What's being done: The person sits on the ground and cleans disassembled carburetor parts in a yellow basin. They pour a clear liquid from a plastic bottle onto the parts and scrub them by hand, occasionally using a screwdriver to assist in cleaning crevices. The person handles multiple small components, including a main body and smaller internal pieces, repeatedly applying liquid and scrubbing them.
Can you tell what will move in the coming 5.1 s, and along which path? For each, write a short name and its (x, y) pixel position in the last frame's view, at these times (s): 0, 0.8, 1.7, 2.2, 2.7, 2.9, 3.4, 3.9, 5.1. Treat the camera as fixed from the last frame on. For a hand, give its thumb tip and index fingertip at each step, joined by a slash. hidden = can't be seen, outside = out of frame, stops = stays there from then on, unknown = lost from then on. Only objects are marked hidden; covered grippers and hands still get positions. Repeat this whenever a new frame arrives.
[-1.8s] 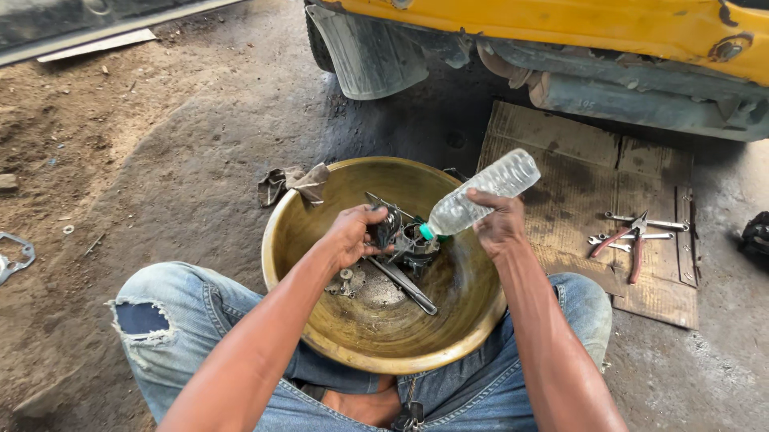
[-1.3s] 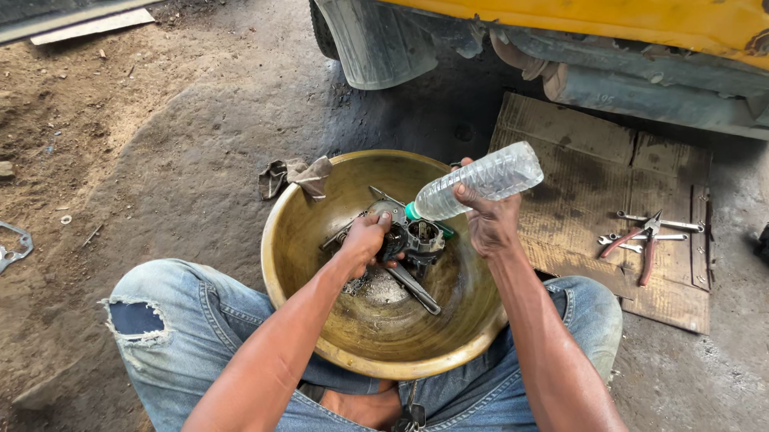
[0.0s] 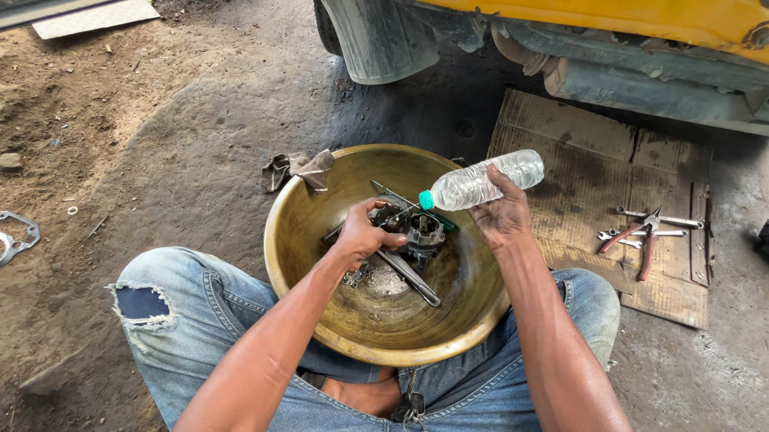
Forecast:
dark carburetor float bowl: (386, 222) (397, 227) (389, 218) (395, 230) (405, 236) (406, 237) (406, 235) (398, 237) (391, 234)
left hand: (402, 234)/(397, 211) (397, 238)/(408, 213) (388, 212)/(396, 219) (401, 221)/(401, 229) (397, 224)/(398, 223) (403, 224)/(410, 226) (399, 241)/(404, 220) (413, 259)/(407, 238) (408, 257)/(401, 234)
right hand: (491, 170)/(487, 168) (493, 170)/(488, 175) (488, 172)/(486, 174) (488, 171)/(487, 171) (485, 173)/(481, 171) (485, 172)/(480, 171) (482, 175)/(480, 172) (476, 178)/(471, 176) (474, 179)/(469, 176)

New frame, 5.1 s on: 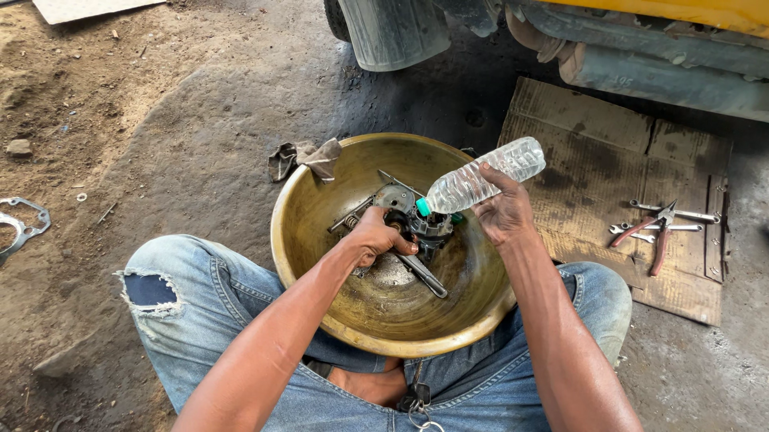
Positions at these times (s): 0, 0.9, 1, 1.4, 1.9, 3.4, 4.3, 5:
dark carburetor float bowl: (398, 224) (399, 224) (397, 222) (403, 220) (406, 222) (413, 227) (408, 226) (402, 224)
left hand: (415, 248)/(408, 224) (413, 237)/(402, 223) (414, 238)/(401, 229) (421, 233)/(417, 219) (416, 236)/(417, 214) (416, 233)/(425, 209) (414, 224)/(418, 218) (405, 203)/(410, 213)
right hand: (483, 169)/(479, 166) (479, 167)/(484, 159) (478, 169)/(484, 157) (474, 171)/(480, 157) (480, 171)/(489, 156) (476, 173)/(489, 151) (469, 176)/(488, 147) (470, 176)/(488, 148)

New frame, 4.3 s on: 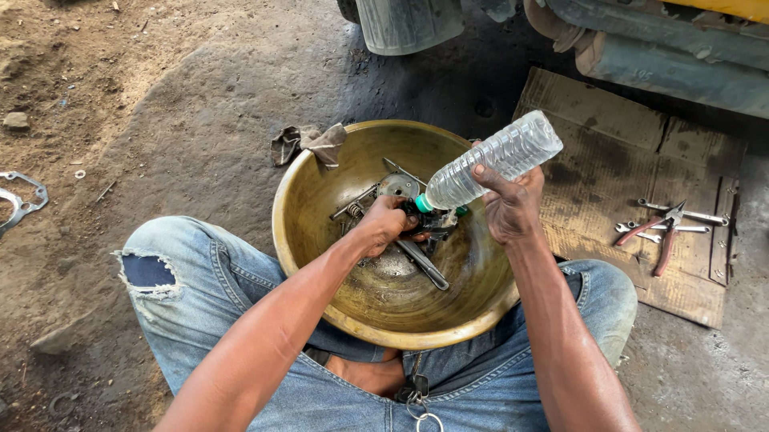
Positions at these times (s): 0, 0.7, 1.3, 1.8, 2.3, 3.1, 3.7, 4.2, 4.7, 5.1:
clear plastic bottle with green cap: (493, 162) (492, 161) (487, 164) (485, 162) (478, 157) (475, 145) (450, 109) (457, 117) (459, 144) (482, 175)
dark carburetor float bowl: (411, 218) (405, 216) (409, 223) (405, 217) (403, 215) (400, 204) (398, 185) (396, 187) (397, 206) (410, 237)
left hand: (416, 217)/(421, 211) (409, 195)/(413, 206) (418, 216)/(423, 216) (424, 221)/(421, 214) (408, 212)/(415, 215) (408, 208)/(395, 186) (398, 186)/(401, 176) (403, 188)/(403, 186) (403, 224)/(404, 193) (425, 245)/(413, 243)
right hand: (478, 170)/(497, 141) (478, 170)/(498, 141) (472, 174)/(490, 141) (464, 178)/(485, 143) (460, 176)/(481, 137) (452, 165)/(478, 124) (425, 132)/(452, 83) (431, 139)/(459, 91) (437, 162)/(463, 118) (464, 190)/(484, 153)

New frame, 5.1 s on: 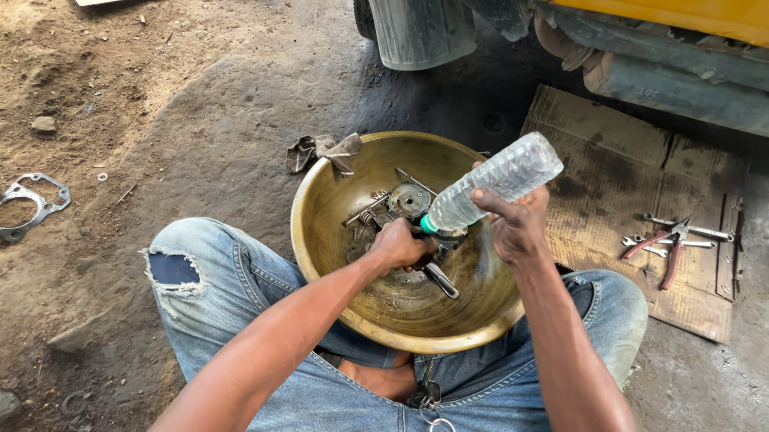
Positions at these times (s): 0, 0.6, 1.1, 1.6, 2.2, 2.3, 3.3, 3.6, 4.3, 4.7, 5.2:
clear plastic bottle with green cap: (493, 182) (507, 174) (519, 176) (521, 181) (511, 182) (508, 184) (512, 172) stops
dark carburetor float bowl: (419, 242) (411, 201) hidden hidden hidden hidden hidden hidden hidden hidden hidden
carburetor main body: (448, 236) (448, 236) (453, 219) (444, 251) (433, 243) stops
round silver metal cover: (410, 200) (410, 200) (410, 200) (410, 200) (410, 200) (411, 199) (458, 235) stops
small dark carburetor piece with spring: (369, 217) (369, 217) (369, 217) (369, 217) (394, 192) (396, 192) (415, 220) (418, 222) (419, 216) (417, 218) (426, 213)
flat steel wrench: (439, 278) (439, 278) (439, 278) (401, 289) (374, 265) stops
thin steel socket rod: (432, 265) (432, 265) (432, 265) (402, 288) (399, 266) stops
left hand: (435, 250)/(422, 248) (415, 211)/(423, 198) (460, 243)/(438, 206) (422, 272)/(420, 245) (389, 205)/(385, 186) (394, 208)/(388, 196) (416, 199)/(423, 212) (415, 201)/(416, 205) (429, 218)/(432, 204) (415, 214)/(421, 213) (415, 221)/(426, 200)
right hand: (476, 196)/(494, 162) (505, 169)/(503, 167) (533, 162)/(523, 159) (535, 167)/(526, 165) (527, 167)/(511, 172) (520, 168)/(508, 171) (496, 178)/(524, 151) (501, 176)/(528, 153) (507, 172)/(527, 154) (508, 174)/(525, 157) (502, 177)/(521, 157)

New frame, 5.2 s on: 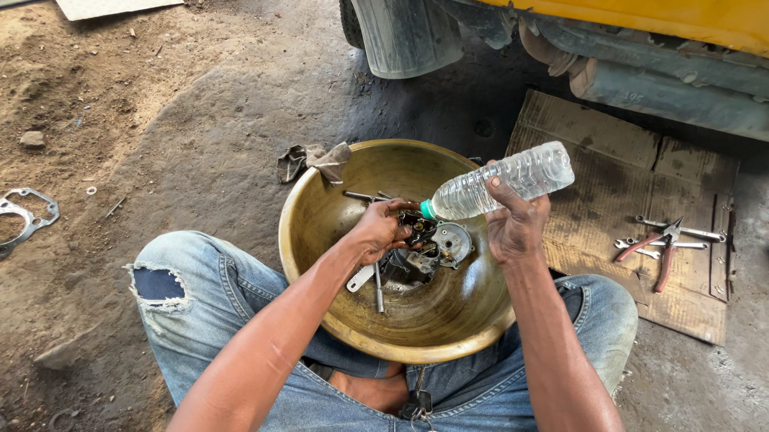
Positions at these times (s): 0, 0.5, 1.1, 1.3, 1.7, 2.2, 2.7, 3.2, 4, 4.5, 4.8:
left hand: (406, 228)/(417, 207) (421, 230)/(419, 219) (413, 212)/(418, 218) (414, 224)/(419, 220) (409, 209)/(417, 212) (416, 221)/(410, 219) (415, 216)/(430, 220) (423, 228)/(419, 226) (408, 219)/(414, 208) (404, 220)/(419, 200) (417, 225)/(418, 215)
right hand: (490, 184)/(509, 163) (486, 187)/(504, 166) (480, 187)/(503, 164) (476, 189)/(506, 163) (474, 190)/(505, 165) (482, 188)/(507, 159) (486, 189)/(513, 158) (478, 193)/(510, 161) (479, 187)/(508, 157) (483, 185)/(510, 157) (487, 184)/(513, 156)

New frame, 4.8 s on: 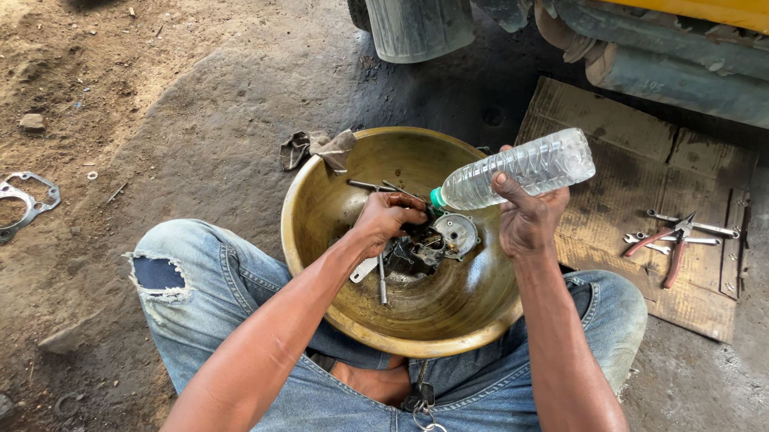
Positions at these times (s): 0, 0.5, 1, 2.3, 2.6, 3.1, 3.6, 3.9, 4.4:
left hand: (422, 218)/(424, 208) (411, 205)/(412, 202) (421, 218)/(416, 208) (418, 215)/(419, 197) (419, 222)/(417, 198) (421, 222)/(426, 210) (418, 195)/(418, 197) (418, 211)/(423, 197) (418, 218)/(421, 201)

